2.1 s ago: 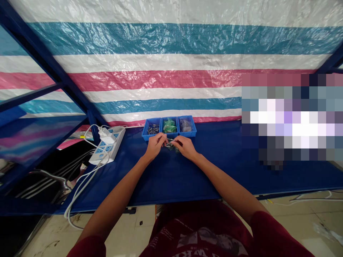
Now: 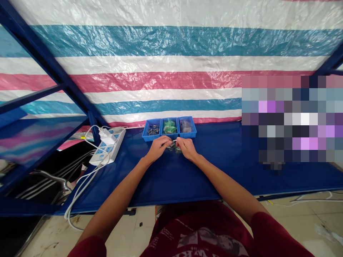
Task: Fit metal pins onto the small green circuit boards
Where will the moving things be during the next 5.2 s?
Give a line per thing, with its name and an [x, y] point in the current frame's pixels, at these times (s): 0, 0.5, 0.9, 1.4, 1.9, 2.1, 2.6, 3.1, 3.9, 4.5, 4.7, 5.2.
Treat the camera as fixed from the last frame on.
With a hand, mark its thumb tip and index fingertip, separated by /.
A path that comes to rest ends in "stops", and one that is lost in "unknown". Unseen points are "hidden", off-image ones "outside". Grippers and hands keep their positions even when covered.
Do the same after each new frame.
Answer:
small metal pin: [174, 141] [172, 139] [171, 140] [173, 138] [169, 137] [167, 136] [171, 138] [170, 140] hidden hidden hidden hidden
left hand: [172, 142]/[171, 147] [168, 138]/[164, 151] [167, 137]/[170, 146] [171, 140]/[172, 138] [168, 136]/[168, 138] [166, 135]/[168, 135] [169, 138]/[170, 134] [168, 137]/[170, 133] [154, 127]/[154, 133] [153, 128]/[153, 134] [153, 128]/[153, 134] [169, 140]/[167, 142]
right hand: [177, 138]/[177, 148] [174, 141]/[172, 139] [174, 140]/[173, 142] [177, 136]/[177, 141] [177, 136]/[175, 140] [179, 134]/[177, 139] [176, 138]/[174, 139] [173, 140]/[173, 143] [178, 136]/[177, 144] stops

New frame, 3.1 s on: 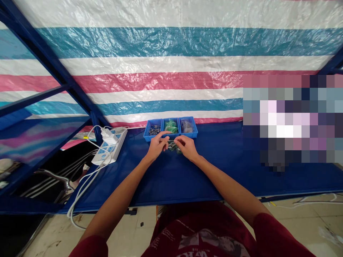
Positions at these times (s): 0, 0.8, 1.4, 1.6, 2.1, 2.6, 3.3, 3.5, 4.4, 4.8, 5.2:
small green circuit board: hidden hidden hidden hidden hidden [173, 144] [175, 142] [175, 142] [174, 138] stops
left hand: [170, 137]/[171, 133] [155, 127]/[155, 134] [154, 129]/[154, 134] [154, 128]/[155, 134] [170, 141]/[168, 142] [171, 146]/[169, 145] [174, 142]/[174, 145] [175, 145]/[174, 145] [171, 139]/[170, 138] [170, 137]/[167, 138] [169, 136]/[170, 133]
right hand: [175, 140]/[174, 143] [180, 136]/[179, 144] [179, 137]/[178, 145] [179, 136]/[178, 145] [179, 137]/[179, 142] [175, 151]/[179, 144] [175, 138]/[180, 144] [175, 138]/[179, 143] [177, 137]/[178, 140] [180, 137]/[175, 131] [179, 137]/[176, 138]

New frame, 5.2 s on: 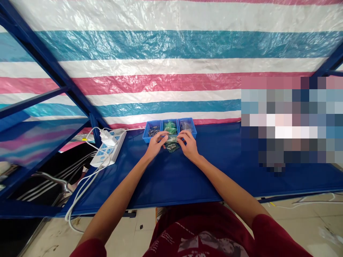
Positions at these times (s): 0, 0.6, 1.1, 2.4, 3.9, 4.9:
left hand: [168, 137]/[169, 134] [170, 140]/[167, 141] [172, 142]/[168, 143] [173, 144]/[171, 144] [170, 139]/[167, 133] [173, 143]/[173, 143]

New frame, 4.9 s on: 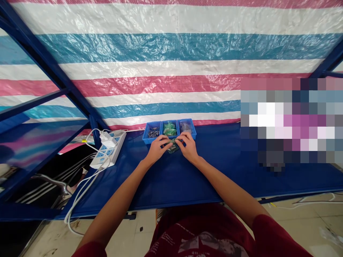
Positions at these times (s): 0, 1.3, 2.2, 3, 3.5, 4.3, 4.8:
left hand: [173, 144]/[173, 144] [171, 142]/[169, 140] [171, 142]/[166, 148] [172, 144]/[171, 144] [170, 141]/[167, 147] [164, 136]/[167, 135] [169, 140]/[168, 142]
right hand: [177, 140]/[175, 141] [173, 143]/[175, 147] [178, 140]/[176, 129] [176, 140]/[175, 140] [174, 141]/[178, 147] [178, 140]/[176, 141] [176, 140]/[174, 141]

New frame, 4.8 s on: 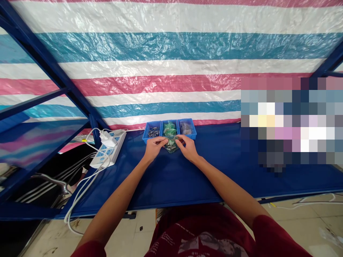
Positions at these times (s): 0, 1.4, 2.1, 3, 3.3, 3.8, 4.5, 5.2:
small green circuit board: [171, 141] [173, 131] hidden hidden hidden hidden hidden hidden
left hand: [169, 140]/[168, 142] [172, 130]/[170, 135] [166, 135]/[169, 133] [171, 143]/[172, 142] stops
right hand: [177, 140]/[174, 140] [177, 141]/[176, 144] [182, 145]/[180, 146] [176, 140]/[174, 141] stops

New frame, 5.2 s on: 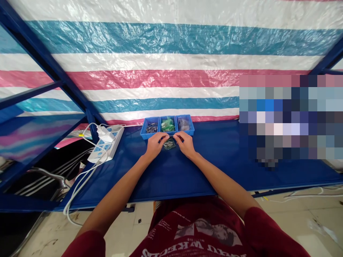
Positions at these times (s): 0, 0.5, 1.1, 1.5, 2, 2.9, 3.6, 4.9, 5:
left hand: [169, 137]/[169, 137] [167, 137]/[168, 138] [167, 137]/[168, 137] [167, 137]/[168, 137] [167, 136]/[167, 137] [168, 137]/[168, 137] [167, 137]/[168, 138] [165, 134]/[166, 143] [166, 135]/[166, 144]

